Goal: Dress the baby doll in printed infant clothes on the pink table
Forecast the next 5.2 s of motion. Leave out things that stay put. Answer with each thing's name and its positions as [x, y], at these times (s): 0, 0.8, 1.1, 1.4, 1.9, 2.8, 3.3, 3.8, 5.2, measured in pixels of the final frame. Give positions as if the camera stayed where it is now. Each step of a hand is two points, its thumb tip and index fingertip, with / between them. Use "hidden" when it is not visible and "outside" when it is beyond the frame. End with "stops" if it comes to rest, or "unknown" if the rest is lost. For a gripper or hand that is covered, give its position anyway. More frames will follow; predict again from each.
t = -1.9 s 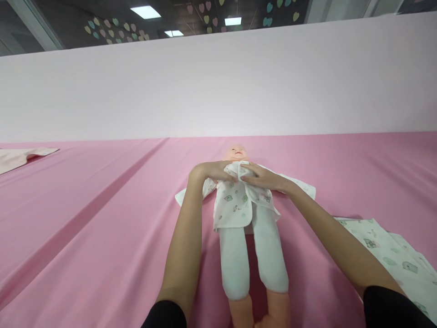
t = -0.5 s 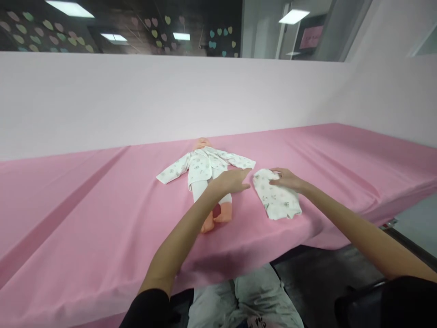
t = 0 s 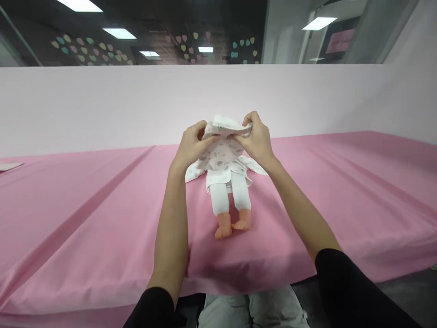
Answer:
printed baby pants: [225, 142] [215, 163] [220, 161] [222, 148] [243, 182] [227, 185] [224, 185] [232, 182] [244, 171]
left hand: [218, 139]/[216, 138] [223, 142]/[221, 135] [229, 139]/[226, 131] [191, 123]/[183, 112] [209, 130]/[205, 117] [214, 136]/[211, 144] [212, 123]/[205, 141] [220, 146]/[220, 148] [228, 136]/[232, 139]
right hand: [234, 135]/[241, 127] [222, 129]/[227, 130] [228, 126]/[233, 131] [267, 105]/[275, 109] [264, 121]/[266, 118] [224, 147]/[224, 149] [216, 159]/[223, 159] [224, 139]/[224, 139] [237, 142]/[232, 139]

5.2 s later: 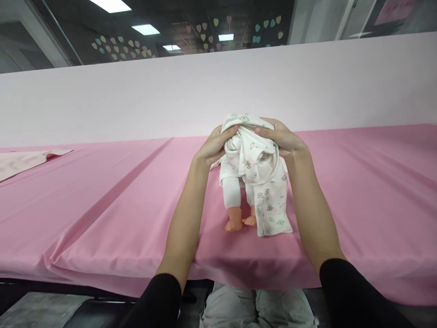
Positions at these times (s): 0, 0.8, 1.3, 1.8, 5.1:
baby doll: [238, 190] [238, 190] [238, 190] [240, 177] [256, 188]
printed baby pants: [258, 164] [250, 165] [256, 164] [292, 143] [255, 175]
left hand: [244, 125]/[247, 129] [243, 128]/[243, 128] [244, 124]/[243, 128] [245, 167]/[239, 160] [242, 179]/[242, 166]
right hand: [252, 132]/[247, 129] [243, 146]/[237, 139] [256, 115]/[259, 128] [324, 98]/[325, 94] [232, 150]/[238, 147]

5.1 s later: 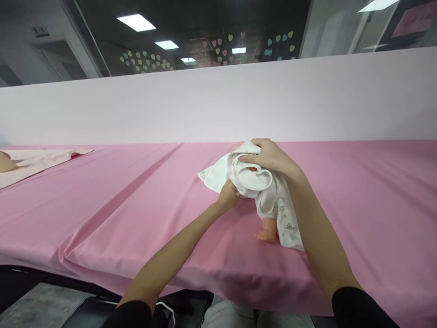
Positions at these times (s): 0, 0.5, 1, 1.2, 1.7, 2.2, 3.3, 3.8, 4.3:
baby doll: [263, 199] [257, 192] [252, 186] [251, 185] [246, 183] stops
printed baby pants: [262, 185] [259, 187] [254, 189] [255, 191] [251, 195] [251, 193] [242, 188] [243, 186] [237, 186]
right hand: [241, 159]/[247, 156] [244, 163]/[245, 163] [240, 169]/[244, 169] [237, 173]/[243, 172] [249, 179]/[257, 178] [242, 161]/[246, 162] [245, 155]/[243, 157] [245, 153]/[241, 153] [243, 172]/[240, 165]

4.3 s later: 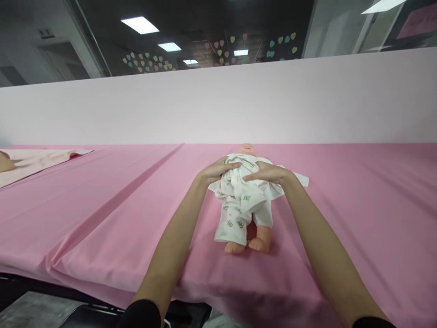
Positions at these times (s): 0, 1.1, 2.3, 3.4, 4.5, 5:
printed baby pants: [239, 191] [240, 192] [235, 200] [245, 198] [253, 200] [253, 197]
left hand: [244, 165]/[248, 163] [242, 165]/[248, 163] [248, 196]/[234, 191] [259, 183]/[250, 179] [269, 185]/[277, 176] [255, 187]/[270, 167]
right hand: [246, 177]/[242, 168] [250, 175]/[244, 166] [275, 185]/[280, 184] unknown

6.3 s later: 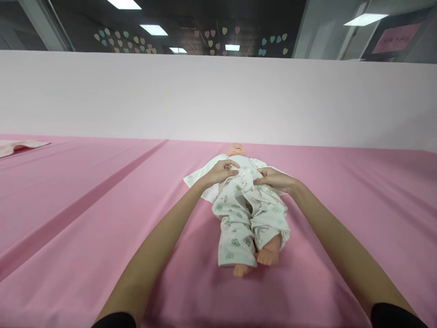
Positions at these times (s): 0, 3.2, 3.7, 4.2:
baby doll: [244, 191] [245, 177] [245, 171] [248, 170]
printed baby pants: [248, 210] [256, 189] [250, 190] [245, 194]
left hand: [240, 173]/[239, 169] [227, 162]/[235, 164] [226, 164]/[220, 169] [222, 168]/[220, 171]

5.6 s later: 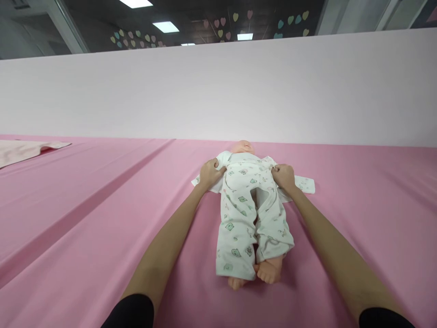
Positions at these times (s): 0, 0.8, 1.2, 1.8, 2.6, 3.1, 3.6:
printed baby shirt: [245, 163] [247, 163] [246, 163] [248, 169] [250, 171] [251, 175] [253, 180]
left hand: [224, 168]/[217, 169] [223, 169]/[224, 161] [220, 158]/[215, 160] unknown
right hand: [273, 170]/[277, 176] [269, 167]/[276, 166] [273, 171]/[268, 168] [269, 173]/[268, 171] [258, 153]/[258, 156] unknown

